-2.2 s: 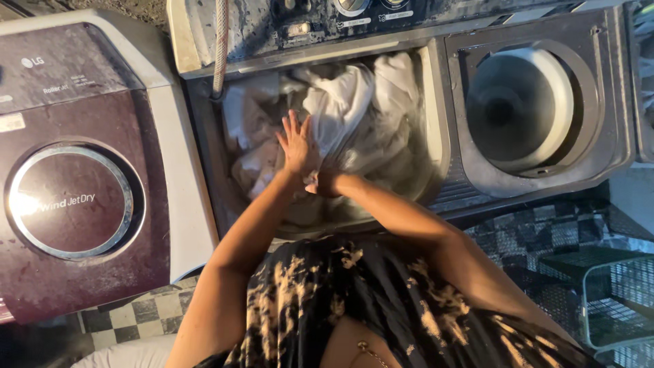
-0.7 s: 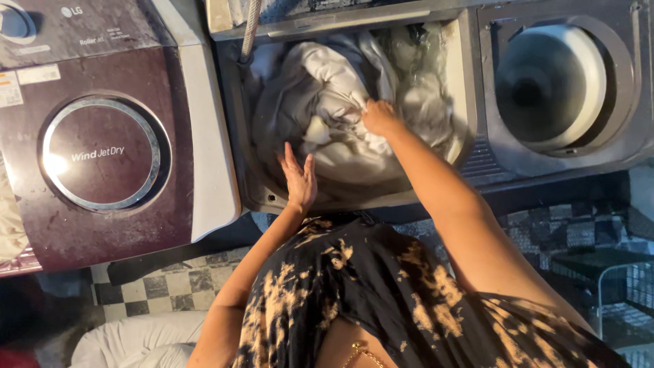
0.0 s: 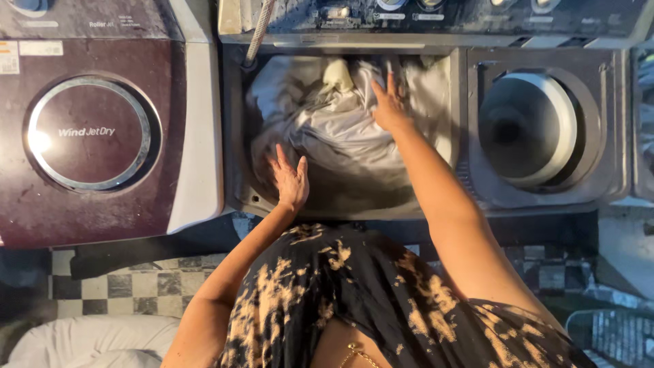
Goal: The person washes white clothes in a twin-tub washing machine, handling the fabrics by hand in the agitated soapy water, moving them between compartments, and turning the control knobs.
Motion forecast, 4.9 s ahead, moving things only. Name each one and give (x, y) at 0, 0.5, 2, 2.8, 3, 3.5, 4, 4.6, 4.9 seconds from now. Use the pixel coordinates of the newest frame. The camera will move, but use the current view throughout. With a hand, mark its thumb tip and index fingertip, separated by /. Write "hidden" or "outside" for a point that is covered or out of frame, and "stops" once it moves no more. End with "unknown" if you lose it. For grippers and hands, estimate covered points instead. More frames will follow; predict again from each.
bundle of wet white clothes: (342, 118) (353, 110) (349, 128) (349, 127) (352, 127) (352, 126) (349, 120) (354, 116) (355, 112)
left hand: (305, 160)/(276, 147) (320, 155)/(308, 164) (297, 161)/(285, 154) (291, 115)/(298, 91) (276, 120)/(279, 106) (295, 169)/(296, 164) (359, 196)/(359, 192) (323, 171)/(313, 154) (343, 170)/(338, 161)
right hand: (371, 113)/(371, 90) (328, 159)/(333, 164) (325, 131)/(336, 101) (374, 161)/(394, 132) (349, 173)/(372, 154) (341, 140)/(366, 121) (335, 114)/(342, 91) (344, 190)/(346, 181) (353, 175)/(357, 160)

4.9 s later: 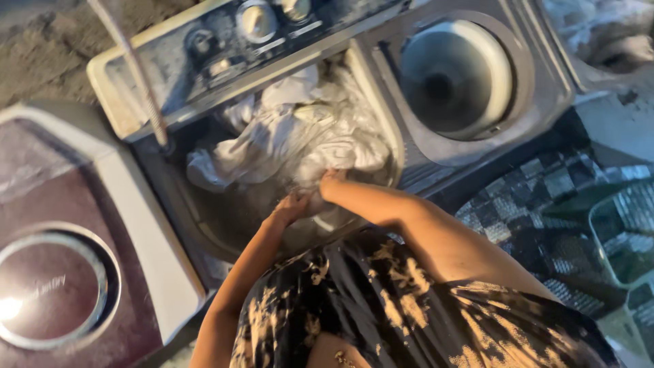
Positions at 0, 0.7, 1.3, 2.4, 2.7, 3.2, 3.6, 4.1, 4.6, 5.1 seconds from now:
bundle of wet white clothes: (301, 138) (292, 153) (299, 147) (297, 142) (300, 146) (303, 156) (301, 151) (274, 170) (281, 162) (284, 155)
left hand: (312, 197)/(305, 189) (273, 195)/(257, 177) (278, 196)/(268, 187) (246, 139)/(216, 129) (265, 180)/(256, 180) (262, 218)/(243, 209) (275, 171)/(262, 170) (218, 179)/(203, 179) (279, 177)/(255, 182) (273, 168)/(259, 150)
right hand: (326, 195)/(325, 180) (340, 187)/(345, 161) (322, 182)/(323, 175) (312, 197)/(308, 176) (309, 126)/(310, 104) (335, 137)/(337, 121) (322, 191)/(323, 178) (264, 150)/(265, 134) (311, 144)/(311, 136) (301, 204)/(310, 199)

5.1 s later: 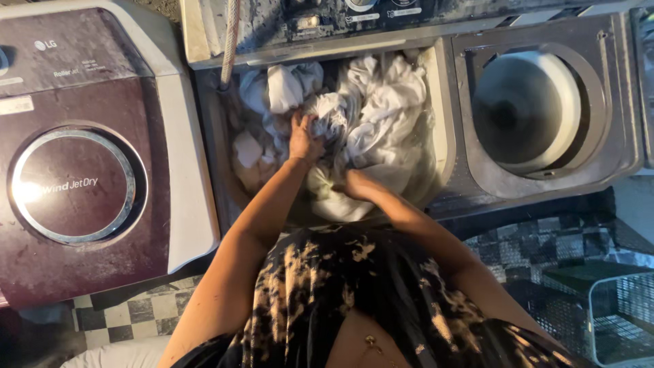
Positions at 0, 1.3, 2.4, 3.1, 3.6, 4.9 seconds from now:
left hand: (321, 137)/(315, 115) (294, 181)/(281, 164) (304, 164)/(311, 146) (316, 203)/(327, 179) (307, 175)/(300, 161) (267, 156)/(263, 141)
right hand: (338, 181)/(346, 179) (287, 155)/(291, 161) (335, 132)/(335, 132) (345, 187)/(349, 181) (336, 130)/(327, 86) (330, 134)/(368, 120)

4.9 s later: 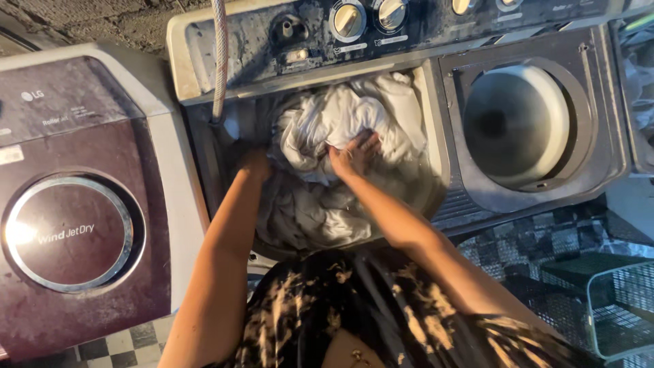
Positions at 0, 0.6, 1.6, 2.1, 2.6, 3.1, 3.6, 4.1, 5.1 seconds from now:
bundle of wet white clothes: (332, 148) (329, 148) (343, 151) (335, 139) (338, 146) (332, 145) (336, 146) (345, 153) (338, 146)
left hand: (270, 173)/(265, 158) (338, 215)/(340, 213) (303, 195)/(298, 190) (364, 217)/(372, 205) (271, 154)/(282, 132) (329, 207)/(336, 193) (343, 200)/(348, 203) (324, 179)/(311, 142) (322, 141)/(300, 135)
right hand: (330, 148)/(366, 133) (299, 148)/(304, 124) (329, 162)/(360, 158) (330, 147)/(331, 136) (361, 201)/(370, 182) (340, 128)/(340, 127) (338, 169)/(342, 162) (372, 187)/(387, 159) (347, 172)/(352, 159)

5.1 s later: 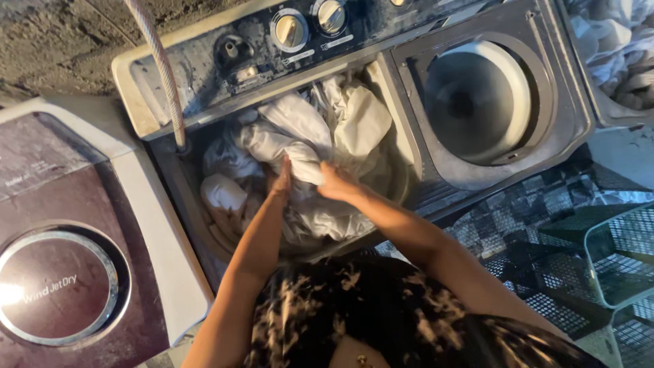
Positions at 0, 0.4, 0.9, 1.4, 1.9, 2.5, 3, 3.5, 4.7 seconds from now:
bundle of wet white clothes: (307, 158) (305, 164) (298, 172) (304, 169) (297, 190) (296, 174) (301, 180) (293, 180) (300, 174)
left hand: (290, 157)/(268, 155) (271, 155)/(252, 152) (290, 215)/(257, 213) (278, 185)/(260, 182) (254, 190)/(235, 184) (287, 196)/(282, 196) (249, 182)/(239, 180) (289, 231)/(261, 221) (284, 225)/(250, 222)
right hand: (320, 183)/(322, 169) (313, 156)/(309, 134) (328, 134)/(334, 126) (332, 200)/(336, 202) (312, 173)/(311, 160) (330, 200)/(338, 194) (288, 215)/(287, 211) (334, 192)/(336, 180) (292, 231)/(292, 231)

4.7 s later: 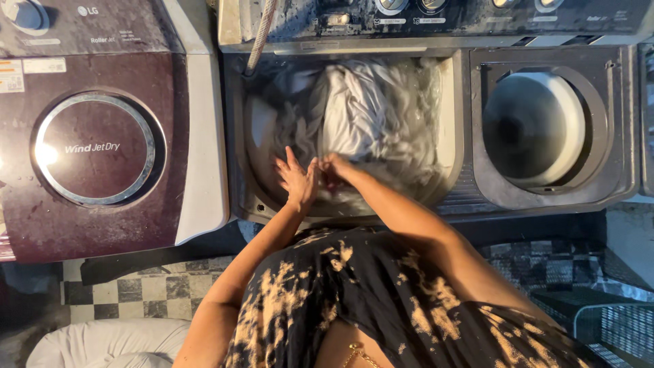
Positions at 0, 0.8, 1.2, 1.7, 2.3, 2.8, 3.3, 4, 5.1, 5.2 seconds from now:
bundle of wet white clothes: (347, 123) (338, 122) (350, 128) (346, 126) (348, 132) (348, 127) (352, 113) (339, 128) (345, 96) (345, 96)
left hand: (317, 162)/(286, 148) (304, 151)/(282, 146) (301, 144)/(281, 132) (333, 173)/(311, 131) (297, 134)/(292, 117) (292, 169)/(287, 166) (309, 158)/(312, 117) (301, 137)/(300, 101) (339, 136)/(341, 139) (336, 120)/(330, 120)
right hand: (319, 174)/(319, 174) (329, 169)/(334, 172) (410, 136)/(418, 138) (365, 167)/(384, 138) (375, 99)/(388, 88) (330, 147)/(331, 138) (344, 156)/(372, 139) (350, 124)/(346, 103) (411, 184)/(406, 174) (459, 189)/(456, 177)

